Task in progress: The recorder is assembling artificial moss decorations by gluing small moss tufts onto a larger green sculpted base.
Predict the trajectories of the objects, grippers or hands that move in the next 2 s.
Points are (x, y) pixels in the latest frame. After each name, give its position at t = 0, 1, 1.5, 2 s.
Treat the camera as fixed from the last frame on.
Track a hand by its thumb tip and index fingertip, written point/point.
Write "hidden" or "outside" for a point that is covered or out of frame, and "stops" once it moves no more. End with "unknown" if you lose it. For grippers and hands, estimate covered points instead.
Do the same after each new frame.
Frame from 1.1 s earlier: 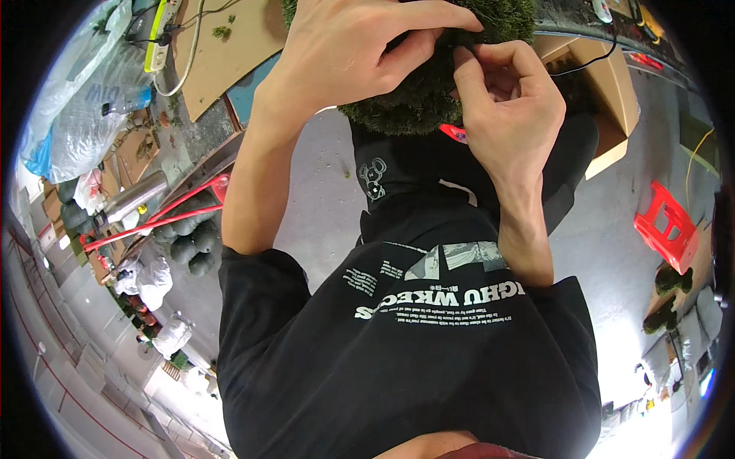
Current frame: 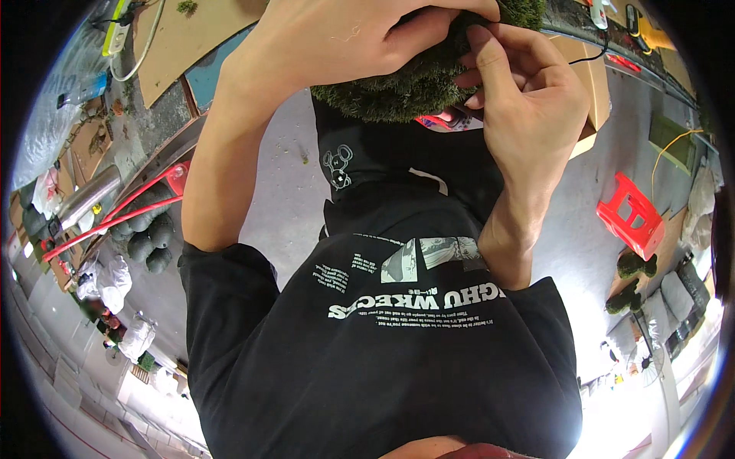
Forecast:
small green moss tuft: (469, 23) (462, 22) (470, 35) (450, 20)
left hand: outside outside (439, 6)/outside (441, 16)/outside
right hand: (476, 34)/(479, 30) (463, 31)/(477, 35) (493, 45)/(485, 29) (469, 32)/(481, 39)

